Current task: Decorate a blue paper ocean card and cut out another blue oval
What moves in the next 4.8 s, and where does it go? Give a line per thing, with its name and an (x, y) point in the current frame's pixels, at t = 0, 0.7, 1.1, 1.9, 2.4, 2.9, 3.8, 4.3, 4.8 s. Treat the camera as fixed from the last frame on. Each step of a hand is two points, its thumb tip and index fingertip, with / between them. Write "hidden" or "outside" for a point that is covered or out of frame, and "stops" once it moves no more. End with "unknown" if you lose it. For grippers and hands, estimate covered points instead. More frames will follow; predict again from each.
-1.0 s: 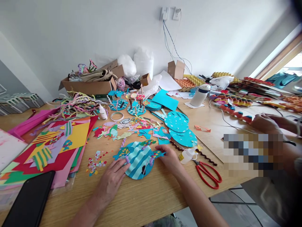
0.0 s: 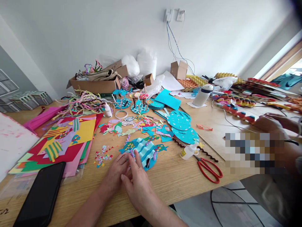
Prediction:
paper fish on purple pipe cleaner: (129, 148) (131, 151) (133, 153) (133, 156) stops
left hand: (133, 167)/(139, 159) (131, 166)/(137, 158) (128, 162)/(132, 154) (132, 158)/(135, 158) stops
right hand: (124, 178)/(128, 154) (125, 172)/(130, 154) (128, 173)/(131, 156) (128, 177)/(131, 158) (130, 180)/(133, 159) (132, 184)/(134, 160) (161, 151)/(158, 147) (150, 143)/(151, 142) (147, 145)/(150, 143)

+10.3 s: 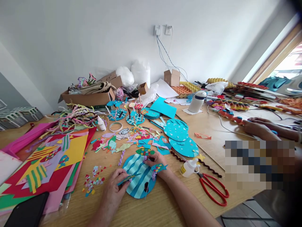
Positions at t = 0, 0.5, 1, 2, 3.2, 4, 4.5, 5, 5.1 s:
paper fish on purple pipe cleaner: (127, 180) (127, 179) (128, 179) (127, 179) (127, 174) (126, 172) stops
left hand: (129, 178)/(131, 179) (130, 178)/(131, 178) (130, 179)/(131, 178) (129, 179)/(131, 179) (127, 181)/(128, 173) (115, 182)/(122, 173) (105, 183)/(107, 183) (95, 190)/(98, 186) (95, 191)/(98, 184)
right hand: (145, 162)/(144, 161) (144, 162)/(143, 160) (145, 162)/(144, 160) (144, 161)/(143, 160) (143, 161)/(142, 157) (147, 162)/(147, 156) (150, 159)/(149, 158) (162, 169)/(155, 165) (164, 174)/(157, 171)

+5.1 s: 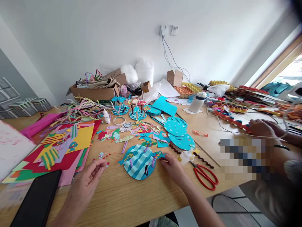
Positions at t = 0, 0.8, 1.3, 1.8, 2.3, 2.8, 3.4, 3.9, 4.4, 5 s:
small glue bottle with yellow label: (185, 158) (185, 158) (185, 158) (185, 158) (186, 158) (175, 132) (158, 140) (159, 146) (169, 134) (153, 126)
left hand: (104, 168)/(105, 164) (112, 145)/(114, 141) (118, 140)/(121, 137) (106, 140)/(105, 136) (112, 142)/(112, 140) (115, 177)/(118, 174) (116, 176)/(110, 168) (115, 169)/(109, 162) unknown

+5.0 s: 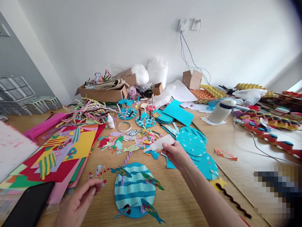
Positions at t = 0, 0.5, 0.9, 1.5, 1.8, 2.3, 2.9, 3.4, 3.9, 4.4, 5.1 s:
small glue bottle with yellow label: (162, 144) (144, 148) (138, 151) (137, 154) (137, 154) (137, 155) (138, 155) (139, 154) (138, 154) (141, 151) (140, 153)
left hand: (100, 189)/(101, 184) (101, 215)/(104, 205) unknown
right hand: (162, 144)/(159, 137) (141, 154)/(143, 148) (134, 159)/(138, 154) (132, 160)/(136, 157) (133, 160)/(136, 157) (133, 160)/(136, 158) (134, 160)/(137, 157) (136, 159)/(138, 154) (135, 162)/(136, 154) (138, 157)/(140, 152) (134, 162)/(137, 155)

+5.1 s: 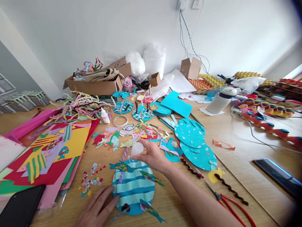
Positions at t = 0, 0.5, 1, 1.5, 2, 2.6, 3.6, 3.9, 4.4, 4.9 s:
paper fish on purple pipe cleaner: (121, 167) (121, 167) (121, 167) (121, 167) (127, 165) (112, 186) stops
left hand: (113, 220)/(119, 197) (108, 212)/(120, 196) (105, 211)/(120, 197) (115, 181)/(121, 174) (124, 176)/(125, 178) (120, 182)/(122, 184) (118, 184)/(121, 185) stops
right hand: (132, 159)/(134, 152) (132, 159)/(134, 152) (132, 160)/(134, 153) (133, 159)/(133, 152) (132, 159)/(134, 152) (132, 160)/(135, 152) (132, 158)/(135, 153) (135, 152)/(138, 146) (132, 157)/(135, 151) (132, 161)/(136, 156)

